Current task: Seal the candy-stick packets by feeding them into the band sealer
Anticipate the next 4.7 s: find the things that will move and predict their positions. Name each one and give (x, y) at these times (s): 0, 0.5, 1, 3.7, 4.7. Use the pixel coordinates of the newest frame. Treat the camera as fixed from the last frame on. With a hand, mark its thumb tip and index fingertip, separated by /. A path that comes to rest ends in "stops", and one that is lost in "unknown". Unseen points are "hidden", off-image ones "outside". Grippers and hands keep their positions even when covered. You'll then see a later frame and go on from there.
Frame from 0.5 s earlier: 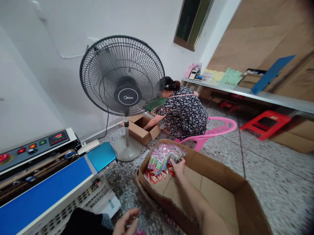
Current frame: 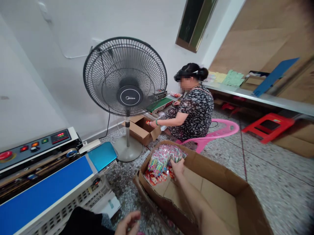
bunch of candy-stick packets: (176, 159) (181, 162) (192, 165) (25, 214) (24, 219)
candy-stick packet: hidden hidden hidden (89, 157) outside
right hand: (171, 159)/(179, 158) (180, 162)/(185, 159) (191, 163)/(195, 161) (90, 154)/(94, 150) (78, 157)/(80, 158)

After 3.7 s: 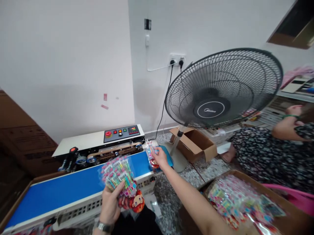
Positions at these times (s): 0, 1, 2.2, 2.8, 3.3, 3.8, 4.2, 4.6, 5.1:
bunch of candy-stick packets: (123, 183) (122, 186) (121, 189) (125, 190) (119, 189) (125, 181) (119, 184) (121, 184) (115, 188)
candy-stick packet: (152, 155) (98, 175) hidden hidden hidden hidden hidden hidden hidden
candy-stick packet: hidden (143, 158) (89, 175) (89, 175) hidden hidden hidden hidden hidden
candy-stick packet: hidden hidden (147, 157) (112, 165) (112, 165) (112, 165) hidden hidden hidden
candy-stick packet: hidden hidden hidden (132, 165) (139, 158) (106, 168) (106, 168) (106, 168) hidden
candy-stick packet: hidden hidden hidden hidden hidden hidden (147, 157) (119, 161) (119, 161)
right hand: (152, 153)/(154, 150) (147, 152)/(147, 153) (150, 149)/(149, 150) (138, 159)/(137, 159) (142, 150)/(141, 149) (132, 169)/(132, 166) (146, 150)/(147, 148) (127, 178)/(126, 173) (145, 151)/(145, 149)

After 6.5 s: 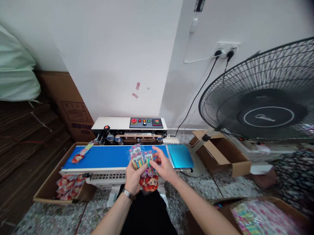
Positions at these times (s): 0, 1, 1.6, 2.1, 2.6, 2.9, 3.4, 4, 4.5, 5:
bunch of candy-stick packets: (144, 170) (144, 172) (144, 174) (142, 175) (145, 178) (147, 174) (143, 178) (144, 173) (144, 176) (145, 179)
candy-stick packet: hidden hidden (152, 162) (161, 150) (134, 151) (134, 151) (134, 151) hidden hidden hidden
candy-stick packet: hidden hidden hidden hidden hidden hidden (167, 150) (132, 151) stops
candy-stick packet: hidden hidden hidden hidden hidden hidden hidden (158, 161) (156, 151) (126, 152)
left hand: (146, 164)/(141, 158) (146, 168)/(144, 160) (146, 167)/(145, 161) (144, 167)/(142, 162) (148, 169)/(146, 163) (149, 167)/(146, 159) (144, 167)/(143, 165) (143, 162)/(143, 161) (143, 165)/(144, 161) (147, 168)/(148, 164)
right hand: (152, 162)/(152, 149) (149, 154)/(147, 145) (156, 156)/(155, 156) (165, 145)/(165, 143) (147, 161)/(143, 157) (152, 160)/(150, 159) (168, 145)/(168, 144) (160, 154)/(159, 152) (156, 148)/(156, 142) (146, 165)/(141, 162)

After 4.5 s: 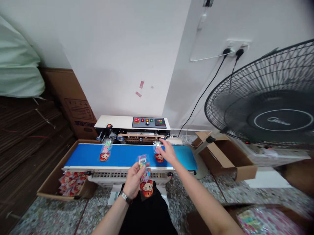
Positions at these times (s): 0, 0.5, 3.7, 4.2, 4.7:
candy-stick packet: (158, 151) (128, 152) hidden hidden hidden
right hand: (158, 148)/(158, 142) (148, 166)/(143, 162) outside outside outside

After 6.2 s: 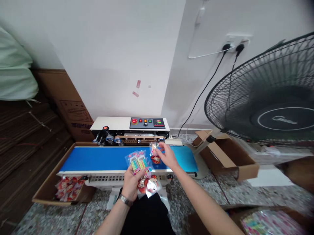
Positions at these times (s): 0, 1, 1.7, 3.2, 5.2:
candy-stick packet: (155, 154) (91, 155) hidden hidden hidden
left hand: (144, 169)/(141, 163) (144, 167)/(143, 162) (143, 167)/(143, 164) (187, 201)/(183, 192) (189, 219)/(185, 210)
right hand: (156, 152)/(157, 146) (154, 158)/(153, 154) (165, 148)/(165, 145) unknown

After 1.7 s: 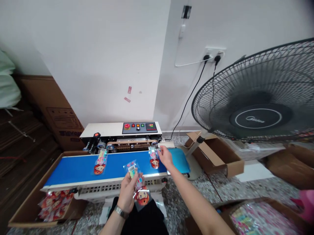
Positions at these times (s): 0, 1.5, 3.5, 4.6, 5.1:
left hand: (138, 172)/(138, 169) (182, 203)/(178, 194) (184, 221)/(181, 213) (188, 225)/(182, 216) (190, 228)/(185, 219)

